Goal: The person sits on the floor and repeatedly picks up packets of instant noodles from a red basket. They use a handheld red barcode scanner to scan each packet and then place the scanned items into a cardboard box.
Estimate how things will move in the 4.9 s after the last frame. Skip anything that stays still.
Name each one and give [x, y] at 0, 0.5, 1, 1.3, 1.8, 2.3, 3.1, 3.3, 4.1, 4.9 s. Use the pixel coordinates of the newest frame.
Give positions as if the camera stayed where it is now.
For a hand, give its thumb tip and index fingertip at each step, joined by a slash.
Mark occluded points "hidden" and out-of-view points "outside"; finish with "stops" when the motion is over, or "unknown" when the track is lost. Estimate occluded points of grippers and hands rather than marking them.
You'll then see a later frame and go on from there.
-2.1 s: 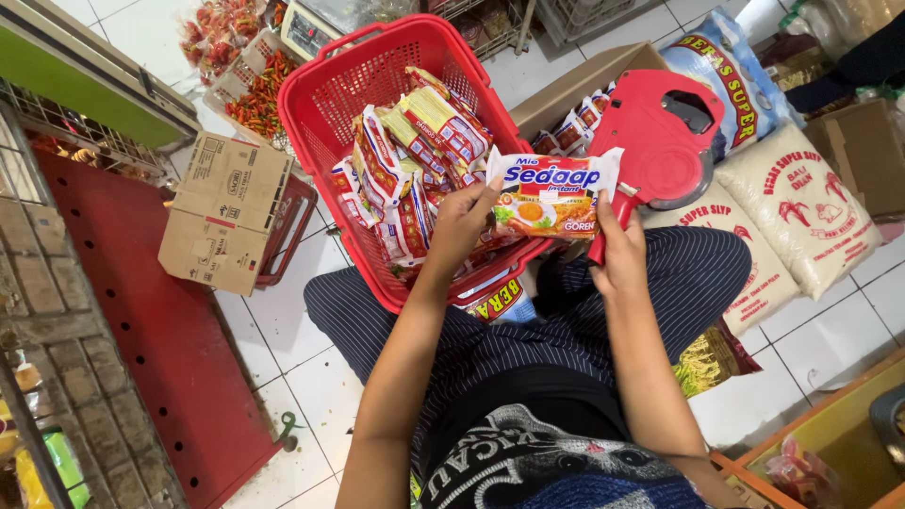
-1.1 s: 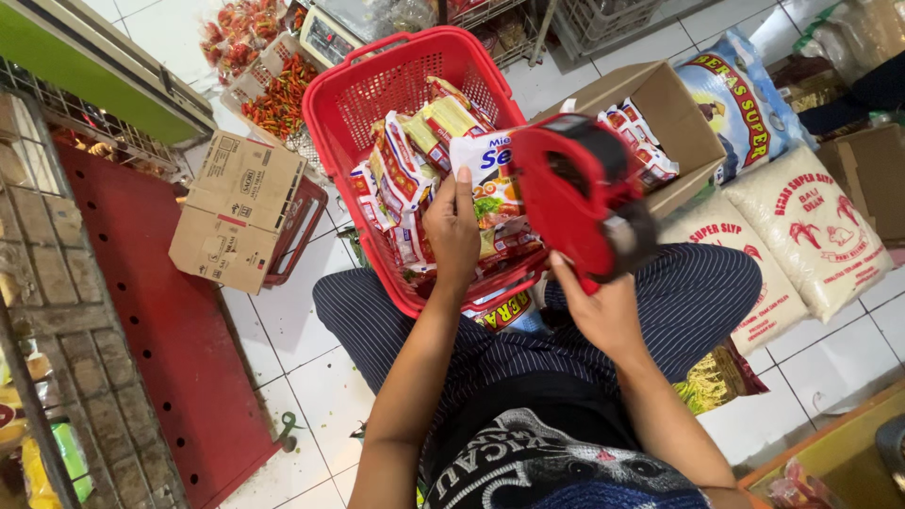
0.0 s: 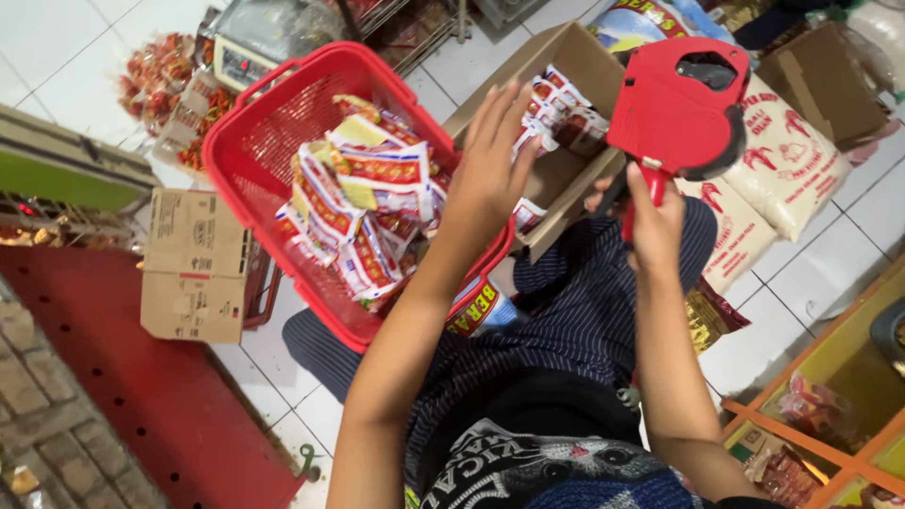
red handheld price label gun: [679, 110] [672, 111] [671, 106] [672, 109] [669, 117] [642, 122] [611, 117] [611, 109] [616, 145] [502, 183]
Mie Sedaap noodle packet: hidden hidden hidden hidden [571, 105] [505, 135] [520, 150] [527, 148] [459, 114] [389, 92]
left hand: [533, 146]/[525, 93] [539, 135]/[557, 102] [531, 152]/[545, 139] [535, 145]/[536, 144] [571, 91]/[590, 81] [465, 113]/[476, 104] [464, 158]/[469, 148] [467, 172]/[475, 158] [429, 161]/[425, 144] [364, 148]/[335, 134]
right hand: [637, 169]/[626, 167] [634, 142]/[625, 133] [636, 136]/[625, 128] [636, 140]/[624, 129] [631, 146]/[621, 138] [605, 149]/[606, 142] [596, 170]/[585, 162] [579, 179]/[581, 163] [572, 216]/[572, 201] [500, 252]/[508, 228]

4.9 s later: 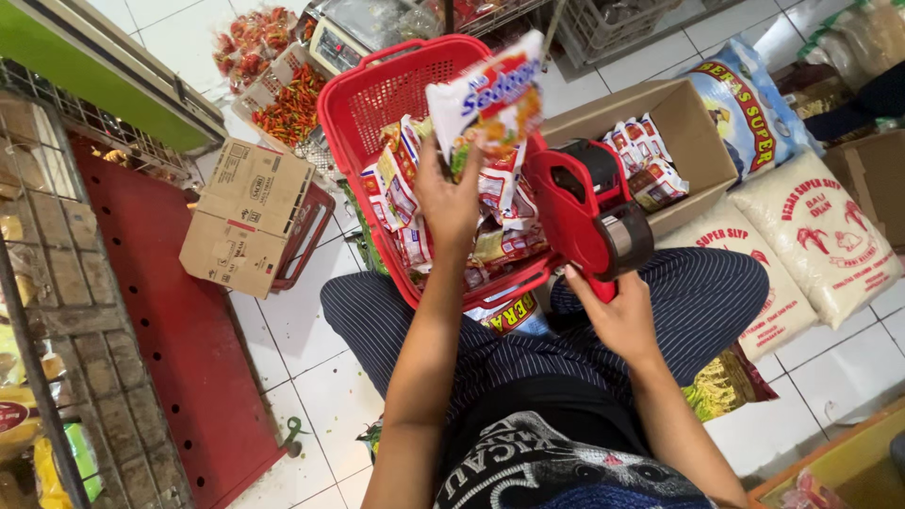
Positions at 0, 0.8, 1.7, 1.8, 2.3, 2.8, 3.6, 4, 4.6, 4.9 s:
red handheld price label gun: [590, 209] [733, 171] [722, 208] [729, 209] [732, 210] [738, 215] [700, 198] [648, 199] [643, 159] [646, 170]
open cardboard box: [636, 163] [616, 180] [602, 181] [602, 181] [602, 181] [602, 181] [603, 174] [616, 186] [610, 168] [614, 164]
Mie Sedaap noodle packet: [488, 102] [391, 102] stops
Mie Sedaap noodle packet: hidden hidden hidden hidden [612, 177] [635, 182] [617, 174] [590, 176] [604, 158] [599, 154]
left hand: [476, 144]/[450, 125] [654, 250]/[662, 224] [647, 180]/[652, 152] [640, 176]/[642, 149] [620, 211]/[631, 181] [641, 198]/[658, 174] [620, 187]/[637, 170] [580, 180]/[595, 166] [589, 171]/[603, 157] [581, 166]/[598, 151]
right hand: [571, 272]/[582, 252] [698, 212]/[715, 203] [687, 239]/[688, 232] [693, 239]/[691, 232] [697, 240]/[689, 232] [706, 241]/[695, 232] [663, 219]/[669, 220] [628, 260]/[654, 228] [575, 199]/[595, 186] [590, 212]/[603, 196]

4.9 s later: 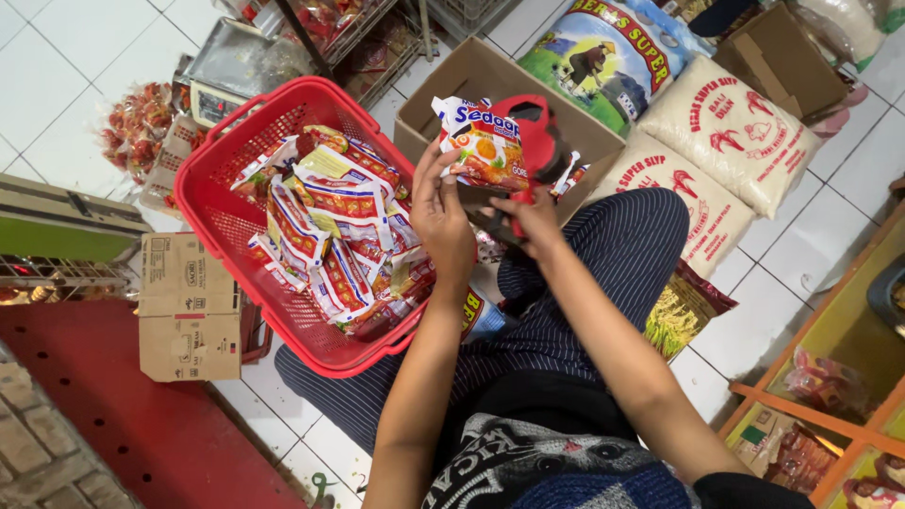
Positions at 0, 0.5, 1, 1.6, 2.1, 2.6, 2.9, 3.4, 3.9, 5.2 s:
red handheld price label gun: [530, 141] [533, 164] [605, 134] [690, 124] [688, 124] [584, 179] [504, 203] [515, 171] [639, 133] [628, 145]
open cardboard box: [509, 141] [489, 147] [478, 147] [470, 147] stops
Mie Sedaap noodle packet: [481, 144] [477, 142] [492, 142] [569, 192] [539, 192] [480, 159] [441, 135] [319, 143] stops
left hand: [449, 175]/[457, 155] [447, 171]/[452, 153] [454, 169]/[459, 153] [505, 204]/[514, 184] [501, 208]/[501, 192] [452, 186]/[429, 165] [416, 187]/[390, 166] [339, 174]/[299, 151] [564, 177]/[555, 152] [512, 192]/[504, 169]
right hand: [495, 200]/[504, 179] [500, 220]/[507, 204] [576, 197]/[591, 176] [626, 200]/[650, 178] [630, 194]/[654, 176] [552, 250]/[552, 235] [500, 266]/[499, 247] [512, 240]/[521, 215] [607, 177]/[622, 168] [604, 187]/[614, 177]

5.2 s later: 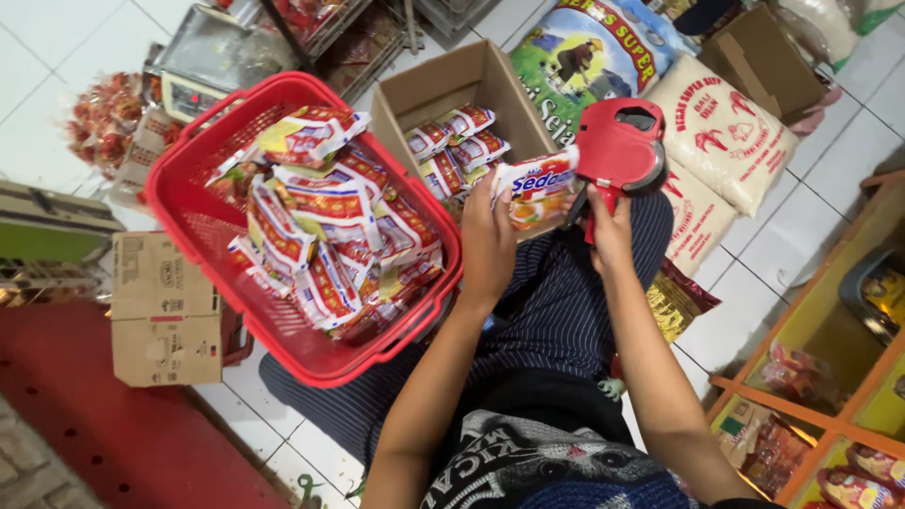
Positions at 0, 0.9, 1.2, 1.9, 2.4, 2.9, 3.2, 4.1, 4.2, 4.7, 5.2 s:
red handheld price label gun: [619, 147] [610, 134] [613, 134] [577, 117] [536, 210] [460, 239] [472, 250] [610, 147] [609, 146] [617, 150] [621, 157]
Mie Sedaap noodle packet: [537, 194] [506, 223] [508, 224] [483, 225] [412, 192] [399, 182] [317, 180] [253, 219] stops
Mie Sedaap noodle packet: hidden hidden hidden hidden hidden hidden hidden [538, 208] [538, 208] [540, 216] [543, 173]
left hand: [503, 194]/[495, 171] [432, 227]/[452, 240] [423, 230]/[441, 225] [421, 253]/[428, 235] [363, 238]/[357, 220] [365, 234]/[359, 216] [288, 243]/[263, 231] [535, 210]/[530, 179] [537, 217]/[532, 176] [524, 223]/[538, 198] [538, 207]/[529, 166]
right hand: [595, 188]/[604, 178] [561, 218]/[593, 180] [562, 218]/[592, 184] [535, 205]/[552, 176] [518, 281]/[517, 263] [475, 300]/[475, 279] [493, 307]/[499, 276] [584, 195]/[605, 175] [582, 198]/[601, 177] [588, 198]/[603, 182] [590, 203]/[610, 186]

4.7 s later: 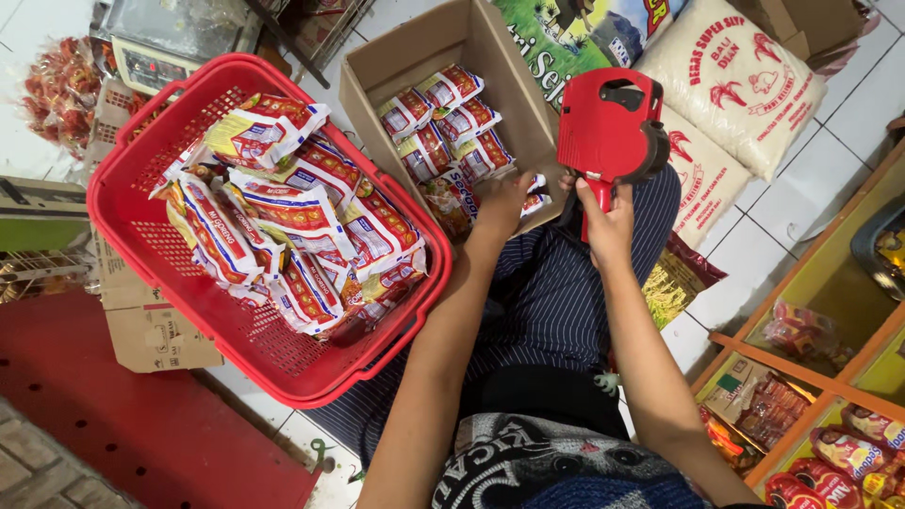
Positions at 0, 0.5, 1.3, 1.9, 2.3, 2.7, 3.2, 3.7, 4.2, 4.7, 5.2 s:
red handheld price label gun: [611, 127] [616, 135] [582, 123] [558, 157] [573, 147] [533, 205] [413, 239] [450, 241] [600, 116] [600, 129] [606, 135]
Mie Sedaap noodle packet: [532, 195] [528, 165] [467, 230] [456, 256] [464, 240] [359, 216] [346, 226] [220, 214] [256, 208] stops
left hand: [515, 203]/[529, 176] [524, 203]/[511, 159] [410, 287]/[399, 233] [361, 274]/[386, 256] [408, 297]/[412, 267] [319, 285]/[319, 268] [334, 278]/[328, 264] [237, 302]/[165, 298] [521, 231]/[498, 189] [488, 136]/[484, 118] [491, 151]/[488, 116]
right hand: [581, 183]/[596, 164] [583, 187]/[605, 166] [549, 245]/[585, 178] [521, 271]/[555, 202] [531, 253]/[563, 198] [518, 286]/[518, 259] [438, 321]/[435, 298] [468, 315]/[471, 272] [570, 187]/[589, 161] [569, 185]/[582, 169] [575, 191]/[588, 174]

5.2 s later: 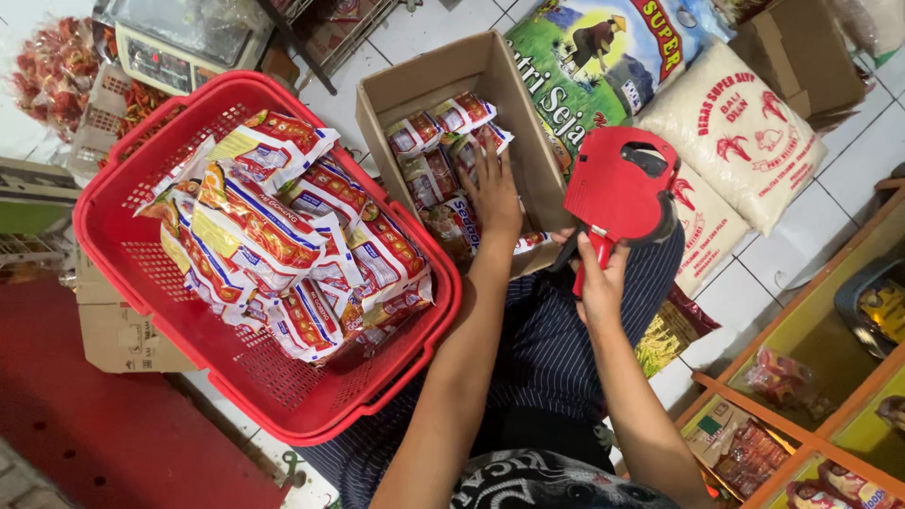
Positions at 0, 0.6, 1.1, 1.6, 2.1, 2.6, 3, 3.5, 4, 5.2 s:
red handheld price label gun: [622, 187] [631, 199] [641, 216] [660, 226] [628, 262] [534, 324] [439, 303] [447, 289] [616, 198] [622, 187]
Mie Sedaap noodle packet: [481, 150] [530, 236] [532, 280] [518, 288] [465, 259] [428, 235] [384, 232] [185, 230] [182, 256] [182, 256]
left hand: [501, 182]/[502, 147] [513, 264]/[523, 226] [472, 314]/[471, 259] [432, 323]/[444, 272] [403, 323]/[422, 293] [384, 307]/[384, 274] [342, 300]/[343, 271] [196, 326]/[132, 317] [492, 308]/[477, 279] [497, 207]/[515, 190]
right hand: [584, 238]/[599, 222] [590, 248]/[605, 231] [596, 303]/[624, 256] [597, 320]/[629, 271] [585, 339]/[600, 309] [519, 398]/[519, 375] [456, 379]/[461, 350] [463, 369]/[469, 328] [580, 271]/[602, 244] [590, 235]/[601, 218]

